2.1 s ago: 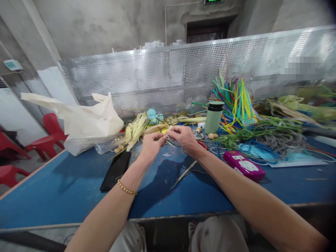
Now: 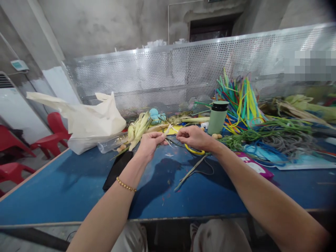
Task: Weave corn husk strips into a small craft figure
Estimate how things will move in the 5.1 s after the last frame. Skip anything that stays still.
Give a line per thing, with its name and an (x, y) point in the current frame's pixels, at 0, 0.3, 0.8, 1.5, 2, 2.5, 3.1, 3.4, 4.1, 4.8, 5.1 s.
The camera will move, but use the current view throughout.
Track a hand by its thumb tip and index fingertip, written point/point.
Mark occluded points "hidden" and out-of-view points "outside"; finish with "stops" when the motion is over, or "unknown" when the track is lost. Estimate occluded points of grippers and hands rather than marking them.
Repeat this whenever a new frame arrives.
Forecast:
pale corn husk craft figure: (166, 134) (165, 137) (176, 146) (171, 141) (169, 138) (169, 133) (171, 137) (169, 134) (167, 136) (171, 140) (174, 142)
left hand: (168, 136)/(167, 137) (166, 137)/(166, 140) (177, 146)/(177, 151) (171, 146)/(172, 151) (169, 136)/(169, 139) (170, 134)/(169, 136) (172, 138)/(170, 141) (170, 135)/(169, 136) (168, 133)/(169, 134) (172, 144)/(173, 148) (176, 142)/(174, 137)
right hand: (178, 139)/(179, 141) (177, 138)/(176, 140) (175, 138)/(176, 139) (172, 136)/(172, 139) (169, 141)/(173, 143) (170, 134)/(171, 135) (169, 136)/(170, 139) (170, 136)/(169, 140) (169, 137)/(168, 142) (172, 136)/(173, 138) (175, 136)/(177, 138)

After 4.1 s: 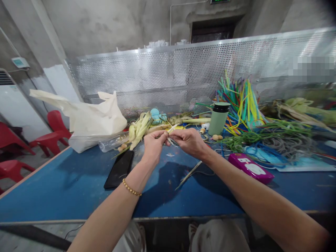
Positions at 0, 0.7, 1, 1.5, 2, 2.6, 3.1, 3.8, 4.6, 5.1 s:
pale corn husk craft figure: (169, 136) (173, 141) (176, 142) (174, 137) (170, 137) (169, 137) (177, 143) (173, 132) (177, 139) (173, 133)
left hand: (170, 133)/(171, 134) (174, 144)/(174, 148) (178, 142)/(176, 137) (174, 135)/(174, 134) (171, 133)/(171, 134) (169, 135)/(170, 136) (180, 143)/(175, 137) (173, 133)/(173, 133) (178, 141)/(178, 140) (174, 135)/(173, 136)
right hand: (171, 137)/(170, 143) (174, 136)/(175, 139) (177, 136)/(179, 138) (172, 137)/(175, 140) (171, 137)/(173, 140) (171, 138)/(172, 142) (177, 138)/(178, 139) (171, 134)/(175, 137) (176, 138)/(182, 140) (173, 135)/(178, 138)

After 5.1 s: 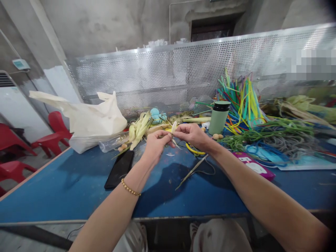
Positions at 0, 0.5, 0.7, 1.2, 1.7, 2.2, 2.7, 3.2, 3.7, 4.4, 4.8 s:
pale corn husk craft figure: (173, 133) (172, 134) (172, 134) (170, 135) (165, 133) (162, 131) (154, 132) (155, 132) (160, 132) (164, 135) (167, 134)
red and yellow handled scissors: (195, 150) (195, 150) (195, 150) (195, 150) (196, 146) (197, 141) (192, 142) (184, 150) (184, 148) (196, 146) (200, 147)
left hand: (174, 135)/(173, 136) (174, 135)/(171, 135) (173, 135)/(172, 136) (172, 135)/(170, 134) (166, 134)/(165, 134) (162, 130)/(161, 130) (155, 129)/(153, 129) (156, 128)/(154, 128) (163, 131)/(161, 131) (165, 134)/(163, 131) (168, 135)/(166, 133)
right hand: (173, 134)/(178, 138) (173, 134)/(175, 137) (173, 134)/(175, 138) (170, 135)/(172, 137) (198, 144)/(199, 145) (194, 140)/(192, 139) (184, 130)/(186, 151) (175, 137)/(171, 153) (174, 134)/(171, 147) (194, 145)/(198, 144) (172, 136)/(171, 139)

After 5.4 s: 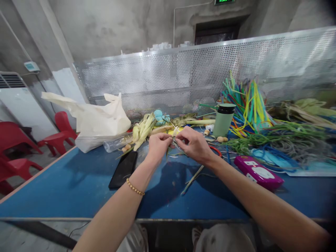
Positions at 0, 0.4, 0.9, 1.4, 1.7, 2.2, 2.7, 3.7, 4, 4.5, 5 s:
left hand: (174, 139)/(174, 139) (174, 143)/(177, 147) (176, 138)/(175, 139) (178, 140)/(176, 139) (176, 138)/(175, 139) (174, 137)/(173, 138) (172, 139)/(172, 140) (176, 140)/(174, 145) (172, 147)/(175, 151) (174, 145)/(173, 149) (174, 143)/(173, 147)
right hand: (177, 139)/(177, 141) (173, 138)/(173, 141) (175, 139)/(176, 144) (178, 141)/(178, 143) (178, 141)/(177, 142) (177, 140)/(177, 143) (177, 139)/(176, 142) (179, 138)/(174, 134) (175, 143)/(172, 143) (176, 140)/(175, 142) (176, 142)/(177, 145)

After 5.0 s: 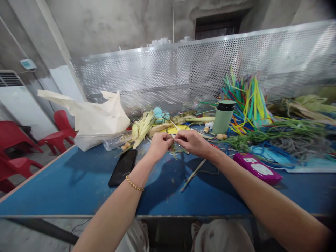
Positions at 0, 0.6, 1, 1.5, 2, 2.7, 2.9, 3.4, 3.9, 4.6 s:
pale corn husk craft figure: (174, 141) (174, 139) (174, 139) (174, 139) (174, 138) (173, 138) (173, 138) (172, 138) (172, 137) (175, 134)
left hand: (174, 141)/(173, 145) (173, 141)/(173, 142) (172, 142)/(172, 142) (172, 141)/(174, 140) (171, 140)/(173, 139) (170, 138)/(171, 138) (170, 138)/(172, 138) (167, 136)/(168, 137) (167, 134)/(166, 134) (176, 138)/(172, 130)

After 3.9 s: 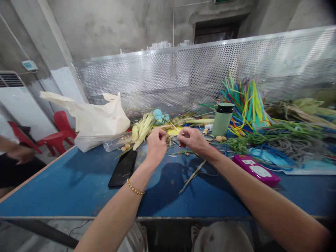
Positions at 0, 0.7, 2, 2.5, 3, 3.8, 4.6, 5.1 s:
left hand: (167, 136)/(166, 136) (175, 140)/(171, 132) (176, 141)/(175, 144) (173, 138)/(173, 143) (171, 137)/(171, 143) unknown

